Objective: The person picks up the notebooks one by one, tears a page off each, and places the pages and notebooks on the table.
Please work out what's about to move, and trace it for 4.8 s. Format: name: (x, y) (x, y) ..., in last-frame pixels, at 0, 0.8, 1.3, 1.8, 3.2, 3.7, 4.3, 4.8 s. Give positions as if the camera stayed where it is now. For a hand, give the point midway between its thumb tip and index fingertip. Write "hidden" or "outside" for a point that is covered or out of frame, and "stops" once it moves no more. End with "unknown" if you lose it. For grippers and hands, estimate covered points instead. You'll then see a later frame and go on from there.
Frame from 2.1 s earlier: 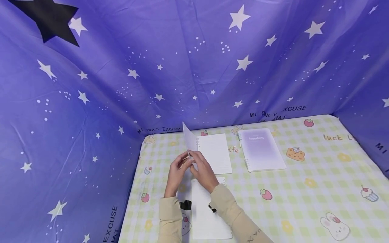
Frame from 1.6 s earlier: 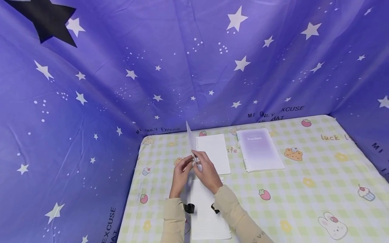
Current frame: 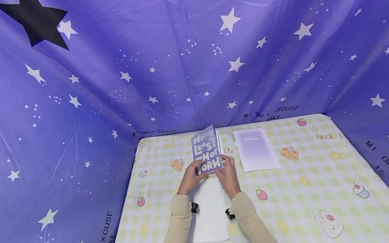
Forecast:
left hand: (211, 168) (209, 172) (209, 171) (213, 167) (257, 168) (259, 166) stops
right hand: (223, 162) (228, 167) (228, 167) (229, 165) (276, 164) (276, 164) (278, 161) (279, 160)

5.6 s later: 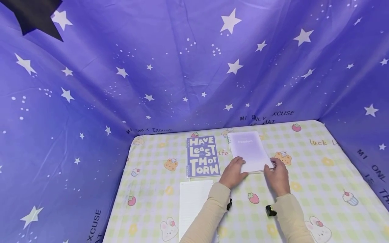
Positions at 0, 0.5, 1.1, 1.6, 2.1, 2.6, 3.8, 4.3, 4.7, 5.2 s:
lavender gradient spiral notebook: (250, 152) (250, 151) (250, 149) (247, 148) (244, 151) (240, 151) (235, 152) (234, 152) stops
left hand: (252, 168) (252, 168) (252, 166) (253, 160) (244, 146) (233, 144) (214, 153) (210, 157) (207, 161) (208, 167)
right hand: (275, 163) (276, 162) (275, 156) (264, 154) (248, 156) (238, 163) (228, 170) (228, 173) stops

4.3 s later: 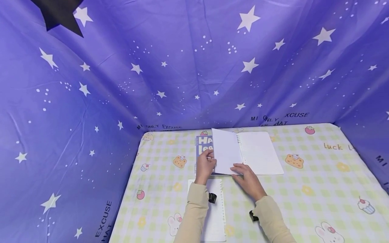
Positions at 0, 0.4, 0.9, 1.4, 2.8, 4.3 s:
lavender gradient spiral notebook: (244, 153) (243, 153) (242, 154) (242, 153) (243, 160) (242, 163)
left hand: (220, 156) (216, 160) (217, 167) (233, 160) (258, 178) (258, 181)
right hand: (237, 173) (237, 174) (237, 175) (244, 168) (267, 153) (264, 145)

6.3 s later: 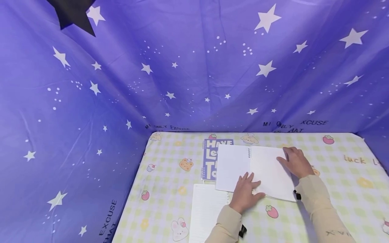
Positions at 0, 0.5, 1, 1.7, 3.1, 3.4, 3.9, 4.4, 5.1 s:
right hand: (286, 153) (278, 153) (287, 154) (282, 161) (274, 175) (273, 175) (276, 177) (284, 178) (292, 180)

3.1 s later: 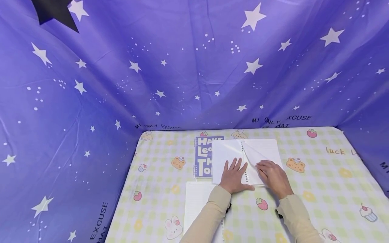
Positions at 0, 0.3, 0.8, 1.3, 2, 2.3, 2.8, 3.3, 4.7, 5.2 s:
white notebook page: (258, 161) (257, 160) (258, 161) (259, 164) (260, 167) (263, 169) (269, 176) (270, 178) (278, 194) (275, 195)
right hand: (263, 169) (262, 169) (265, 171) (272, 171) (280, 173) (287, 175) (299, 181) (299, 187) (317, 192) (313, 185)

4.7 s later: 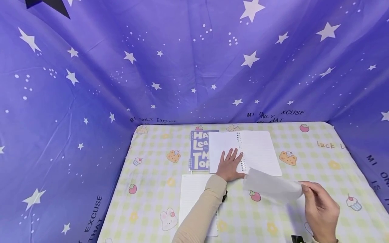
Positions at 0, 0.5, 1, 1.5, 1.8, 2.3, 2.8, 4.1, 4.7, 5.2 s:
white notebook page: (272, 186) (269, 187) (269, 175) (265, 189) (263, 195) (265, 206) (265, 206) (255, 211) stops
right hand: (309, 183) (305, 177) (303, 170) (294, 172) (290, 178) (287, 186) (287, 186) (251, 170) (249, 168) (247, 169)

